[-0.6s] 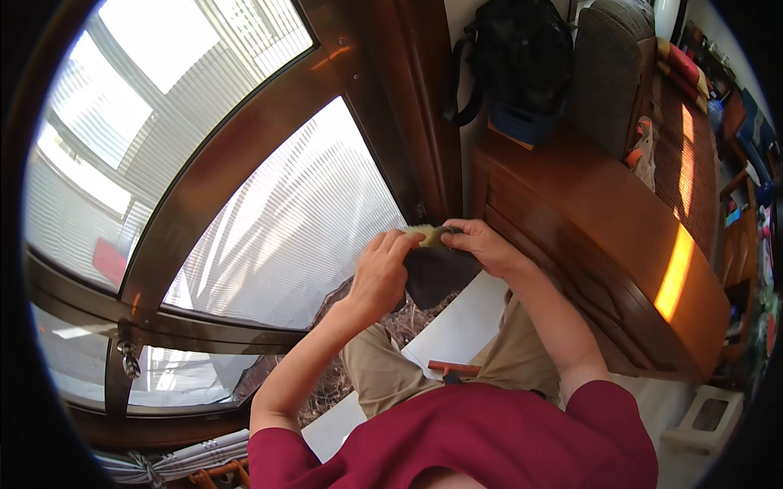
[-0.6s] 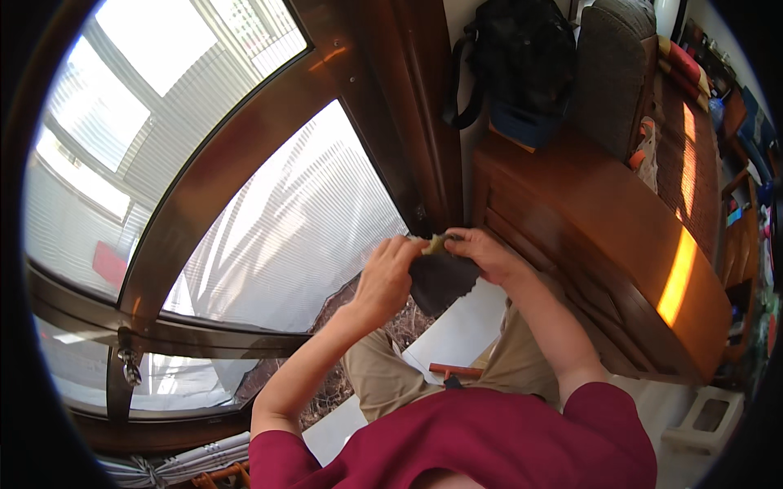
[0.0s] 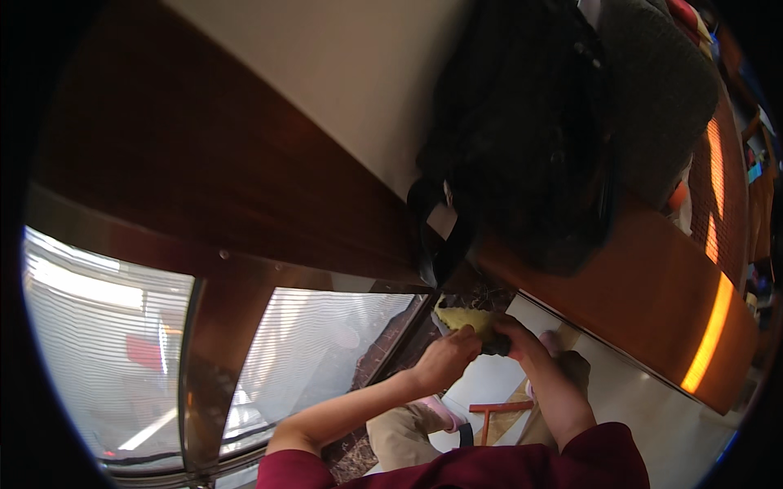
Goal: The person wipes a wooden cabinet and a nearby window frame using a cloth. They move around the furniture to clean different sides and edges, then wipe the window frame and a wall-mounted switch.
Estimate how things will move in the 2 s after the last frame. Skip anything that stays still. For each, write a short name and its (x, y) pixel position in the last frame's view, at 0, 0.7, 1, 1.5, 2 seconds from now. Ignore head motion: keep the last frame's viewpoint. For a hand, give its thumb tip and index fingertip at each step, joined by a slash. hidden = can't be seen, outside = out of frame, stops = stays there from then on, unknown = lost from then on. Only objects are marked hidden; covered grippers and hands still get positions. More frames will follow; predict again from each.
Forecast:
gray and yellow-green cloth: (475, 328) (751, 339) hidden hidden hidden
left hand: (473, 356)/(473, 354) (769, 285)/(758, 147) unknown
right hand: (490, 326)/(478, 316) (740, 286)/(692, 187) unknown

